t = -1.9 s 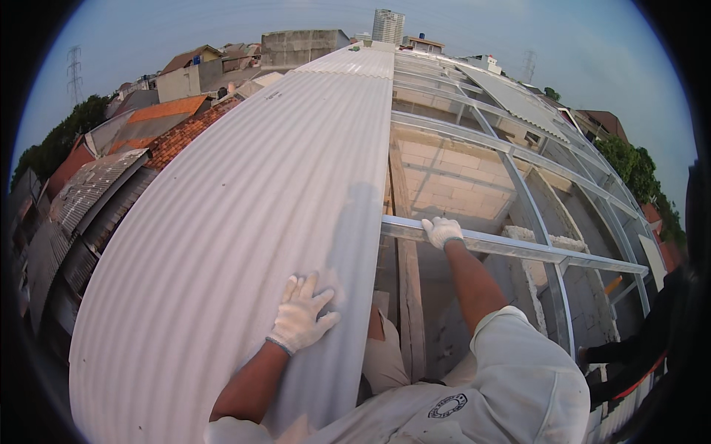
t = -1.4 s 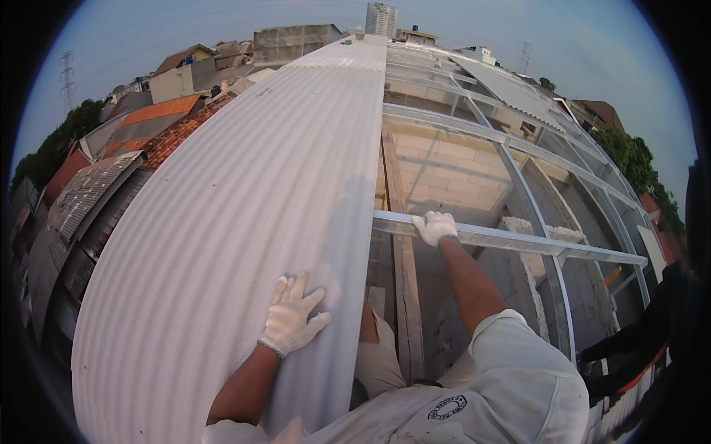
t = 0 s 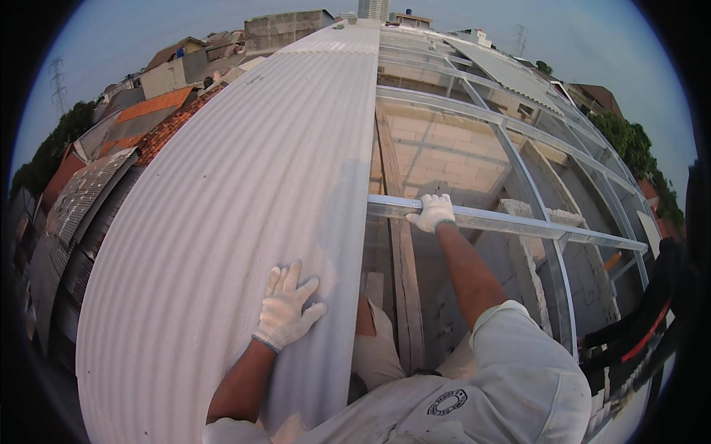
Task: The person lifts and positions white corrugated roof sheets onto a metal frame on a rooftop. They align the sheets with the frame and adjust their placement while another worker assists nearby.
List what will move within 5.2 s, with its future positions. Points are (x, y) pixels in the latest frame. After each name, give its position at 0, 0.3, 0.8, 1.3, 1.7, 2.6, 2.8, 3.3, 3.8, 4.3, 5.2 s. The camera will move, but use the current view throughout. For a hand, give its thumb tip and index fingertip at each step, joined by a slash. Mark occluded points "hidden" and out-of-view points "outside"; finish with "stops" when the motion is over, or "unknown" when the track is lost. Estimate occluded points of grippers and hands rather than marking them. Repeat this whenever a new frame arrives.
left hand: (320, 308)/(312, 282) (322, 309)/(313, 283) (323, 310)/(314, 284) (317, 309)/(301, 288) (324, 309)/(305, 293) (326, 305)/(307, 298) (324, 308)/(307, 301) (324, 313)/(307, 304) (389, 265)/(376, 238) (428, 240)/(418, 218) (522, 240)/(514, 231)
right hand: (408, 216)/(425, 203) (409, 219)/(425, 202) (411, 215)/(427, 208) (442, 228)/(448, 218) (449, 231)/(457, 222) (459, 234)/(451, 232) (464, 234)/(450, 232) (462, 237)/(450, 235) (452, 234)/(445, 229) (531, 315)/(545, 301) (563, 346)/(578, 338)

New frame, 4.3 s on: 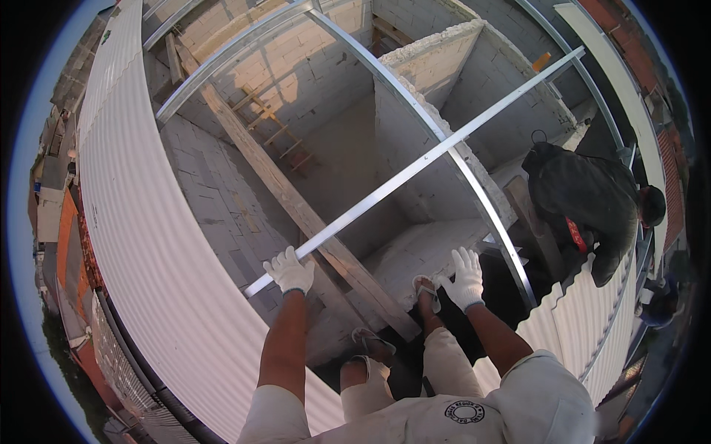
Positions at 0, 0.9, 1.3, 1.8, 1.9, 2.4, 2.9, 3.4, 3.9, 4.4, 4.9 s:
left hand: (311, 264)/(289, 248) (406, 182)/(392, 168) (398, 184)/(383, 174) (396, 184)/(380, 176) (397, 184)/(382, 176) (397, 183)/(382, 175) (395, 181)/(379, 176) (390, 184)/(370, 168) (383, 188)/(363, 164) stops
right hand: (442, 278)/(456, 251) (499, 262)/(518, 243) (490, 245)/(494, 239) (489, 245)/(494, 241) (487, 247)/(494, 241) (488, 245)/(495, 241) (486, 245)/(492, 242) (486, 243)/(492, 240) (527, 302)/(548, 310) (514, 322)/(525, 345) (513, 324)/(525, 346)

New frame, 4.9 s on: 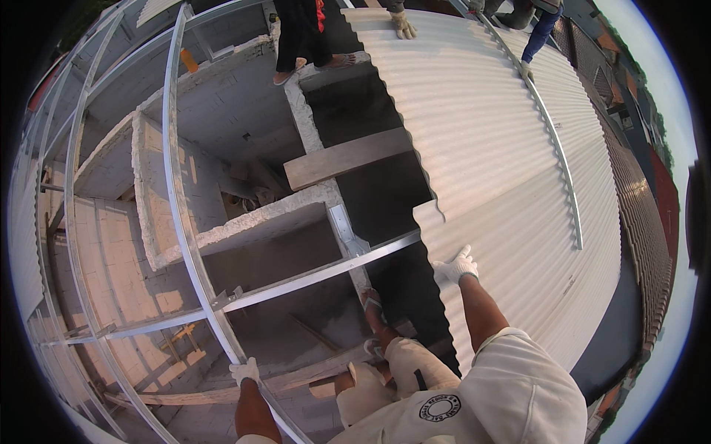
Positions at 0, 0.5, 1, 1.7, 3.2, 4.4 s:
left hand: (251, 360)/(231, 365) (249, 362)/(231, 364) (208, 291)/(187, 293) (194, 278)/(180, 279) (197, 287)/(184, 273) (258, 201)/(255, 198)
right hand: (435, 265)/(472, 247) (435, 262)/(472, 242) (386, 239)/(401, 251) (380, 256)/(390, 255) (376, 258)/(388, 273) (401, 202)/(409, 206)

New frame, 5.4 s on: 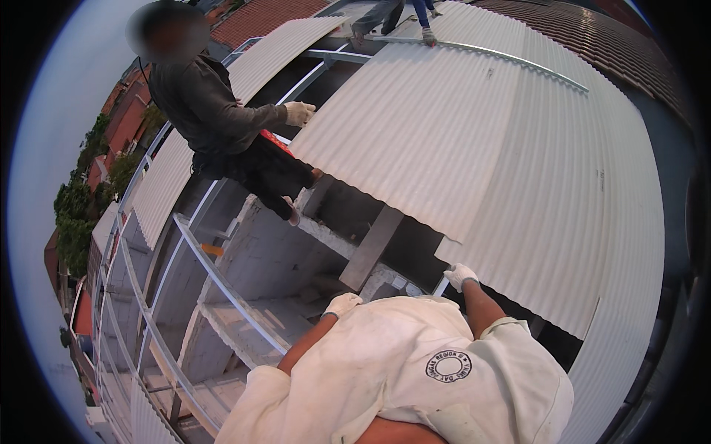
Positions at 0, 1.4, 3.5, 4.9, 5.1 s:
right hand: (446, 272)/(454, 269) (439, 275)/(447, 273) (430, 271)/(437, 269) stops

